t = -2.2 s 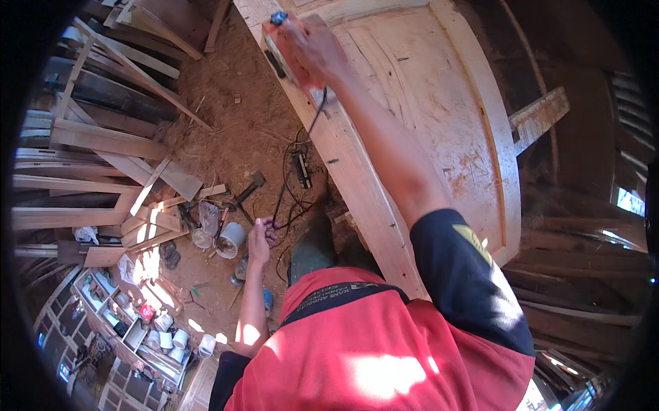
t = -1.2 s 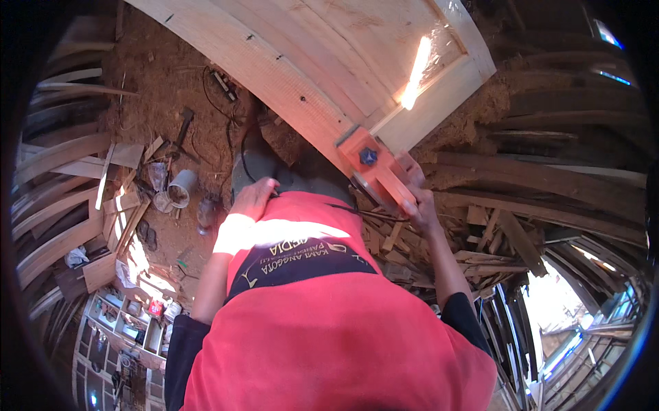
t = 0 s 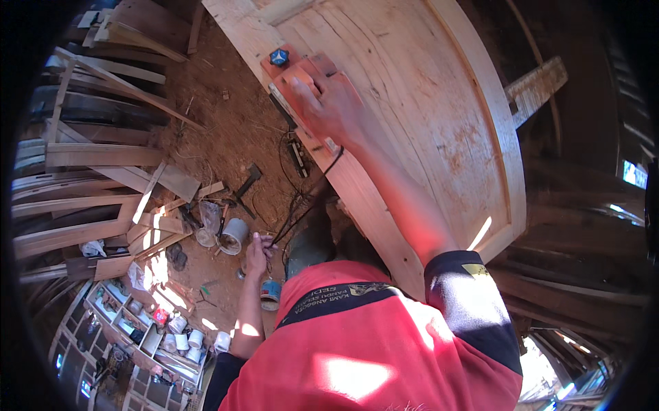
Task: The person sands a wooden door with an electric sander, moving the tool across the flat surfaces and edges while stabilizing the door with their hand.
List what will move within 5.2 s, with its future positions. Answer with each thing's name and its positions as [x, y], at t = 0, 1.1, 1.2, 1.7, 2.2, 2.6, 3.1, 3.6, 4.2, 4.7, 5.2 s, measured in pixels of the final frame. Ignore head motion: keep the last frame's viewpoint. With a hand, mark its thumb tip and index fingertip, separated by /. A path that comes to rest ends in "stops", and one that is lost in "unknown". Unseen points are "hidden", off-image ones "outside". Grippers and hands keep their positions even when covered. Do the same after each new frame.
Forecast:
orange electric planer with blue knob: [306, 95] [412, 276] [421, 293] [425, 292] [404, 240] [433, 304] [425, 288] [389, 221] [305, 92] [365, 206] [431, 307]
black power cord: [305, 195] [346, 289] [365, 297] [371, 299] [339, 249] [390, 318] [369, 303] [338, 269] [295, 196] [324, 237] [388, 326]
left hand: [255, 234]/[272, 239] [298, 274]/[307, 276] [323, 284]/[326, 284] [322, 289]/[327, 289] [285, 291]/[298, 287] [356, 306]/[357, 302] [319, 291]/[323, 291] [278, 270]/[288, 274] [247, 235]/[264, 239] [253, 259]/[270, 258] [361, 314]/[359, 307]
right hand: [294, 83]/[304, 82] [418, 288]/[414, 276] [429, 308]/[426, 298] [431, 307]/[428, 299] [409, 254]/[402, 236] [441, 321]/[437, 312] [429, 305]/[427, 295] [390, 239]/[389, 223] [287, 78]/[299, 68] [367, 205]/[363, 196] [439, 323]/[434, 320]

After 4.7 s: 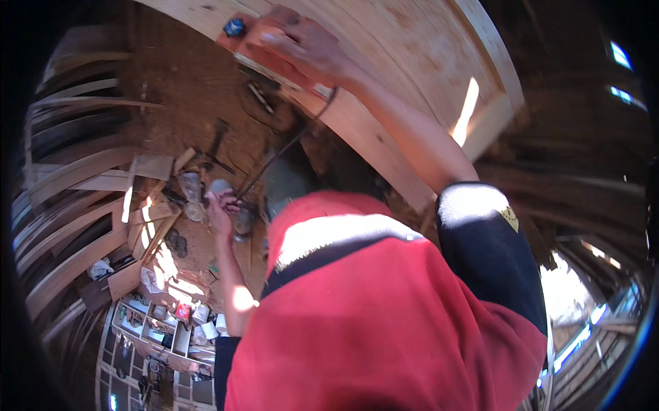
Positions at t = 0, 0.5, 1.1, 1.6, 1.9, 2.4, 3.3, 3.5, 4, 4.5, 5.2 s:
orange electric planer with blue knob: [276, 49] [436, 204] [376, 125] [226, 4] outside hidden outside outside hidden outside outside
black power cord: [286, 147] [388, 239] [333, 190] [236, 119] [197, 87] [147, 25] [211, 105] [198, 87] [145, 30] [192, 73] [181, 65]
left hand: [210, 190]/[232, 188] [346, 224]/[345, 220] [246, 200]/[259, 199] [168, 113]/[186, 122] [141, 96]/[159, 104] [121, 77]/[141, 71] [145, 102]/[165, 107] [135, 98]/[155, 101] [109, 77]/[127, 72] [126, 92]/[146, 91] [121, 89]/[141, 89]
right hand: [268, 37]/[277, 47] [451, 223]/[446, 223] [384, 135]/[383, 137] [231, 6]/[242, 11] outside unknown

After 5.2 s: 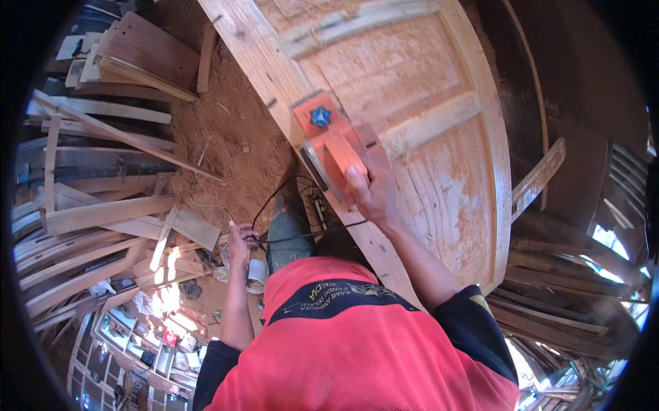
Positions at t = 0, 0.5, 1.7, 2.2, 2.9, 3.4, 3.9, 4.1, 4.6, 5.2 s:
orange electric planer with blue knob: [339, 149] outside [421, 316] [415, 298] [393, 246] [352, 172] [297, 79] [281, 50] outside outside
black power cord: [309, 235] [247, 109] [396, 345] [364, 320] hidden hidden [322, 156] [305, 123] [240, 20] [236, 38]
left hand: [230, 221]/[250, 225] [199, 170]/[225, 169] [375, 336]/[368, 338] [327, 313]/[328, 316] [286, 244]/[289, 246] [201, 74]/[227, 73] [203, 73]/[233, 77] [207, 76]/[239, 81] [218, 71]/[248, 83] [209, 61]/[230, 76]
right hand: [347, 170]/[347, 151] outside [425, 331]/[422, 324] [418, 318]/[417, 307] [393, 279]/[394, 258] [356, 205]/[359, 191] [293, 99]/[304, 98] [275, 70]/[289, 71] outside unknown

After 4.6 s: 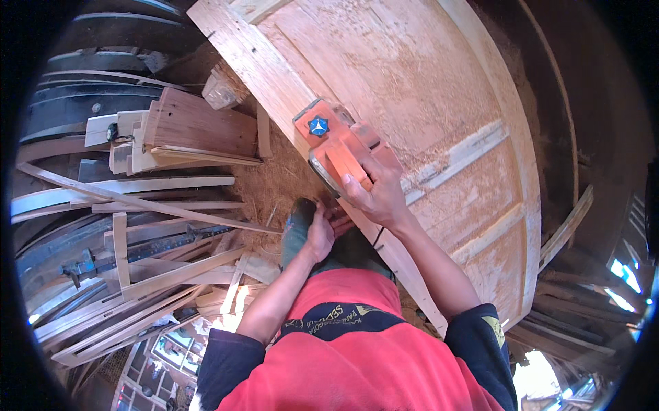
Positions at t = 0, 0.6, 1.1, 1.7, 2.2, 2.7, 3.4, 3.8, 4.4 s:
orange electric planer with blue knob: [343, 152] [239, 38] [342, 177] [330, 150] [220, 14] [209, 6] [362, 373] [320, 370] [372, 397]
black power cord: [378, 236] [320, 148] [338, 253] [324, 252] [274, 135] [260, 123] [324, 309] [331, 316] [378, 347]
left hand: [319, 201]/[345, 205] [302, 181]/[323, 192] [278, 230]/[294, 243] [269, 215]/[288, 232] [228, 173]/[256, 183] [227, 158]/[245, 170] [343, 254]/[334, 238] [382, 284]/[369, 270] [411, 324]/[410, 316]
right hand: [346, 174]/[348, 158] [219, 24]/[233, 32] [351, 200]/[355, 159] [333, 174]/[339, 156] [205, 30]/[210, 20] [192, 8]/[210, 2] [367, 383]/[366, 382] [317, 382]/[316, 378] [375, 401]/[371, 397]

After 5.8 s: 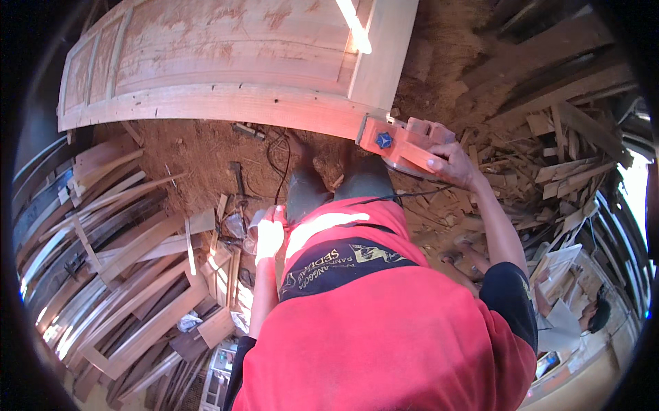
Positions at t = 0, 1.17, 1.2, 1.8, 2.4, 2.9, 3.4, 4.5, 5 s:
orange electric planer with blue knob: [407, 147] [193, 112] [189, 112] [129, 119] [388, 135] [331, 122] [261, 112] [153, 113] [135, 112]
black power cord: [371, 200] [285, 197] [285, 195] [222, 163] [354, 191] [333, 191] [319, 187] [261, 143] [235, 139]
left hand: [278, 209]/[282, 209] [245, 241]/[256, 243] [244, 240]/[256, 242] [238, 241]/[249, 238] [265, 204]/[275, 204] [271, 232]/[281, 234] [282, 234]/[291, 235] [241, 214]/[254, 214] [222, 217]/[235, 215]
right hand: [428, 163]/[430, 164] [186, 116]/[208, 115] [182, 116]/[203, 115] [119, 122]/[133, 117] [408, 141]/[420, 150] [341, 121]/[356, 130] [247, 107]/[270, 110] [137, 110]/[156, 106] [120, 111]/[138, 109]

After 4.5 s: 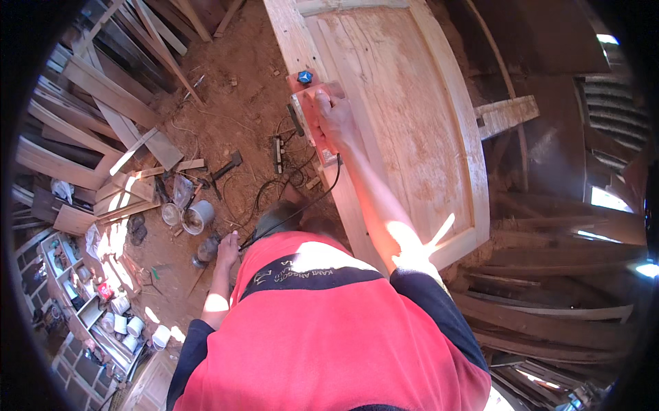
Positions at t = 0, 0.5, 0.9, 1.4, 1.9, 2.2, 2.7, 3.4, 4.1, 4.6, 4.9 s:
orange electric planer with blue knob: [316, 113] [306, 78] [298, 54] [276, 8] outside outside [304, 58] [293, 36] outside outside outside
black power cord: [304, 209] [294, 183] [280, 162] [257, 120] [246, 81] [239, 48] [263, 182] [243, 166] [236, 83] [229, 55] [228, 40]
left hand: [235, 230]/[238, 237] [219, 212]/[225, 220] [214, 209]/[221, 216] [204, 172]/[212, 181] [198, 132]/[207, 141] [194, 107]/[206, 115] [190, 182]/[201, 191] [178, 169]/[187, 181] [167, 107]/[174, 120] [168, 90]/[176, 100] [169, 70]/[177, 79]
right hand: [319, 94]/[321, 109] [307, 58]/[307, 78] [296, 36]/[295, 53] outside outside outside [319, 52]/[314, 69] [301, 33]/[297, 52] outside outside outside

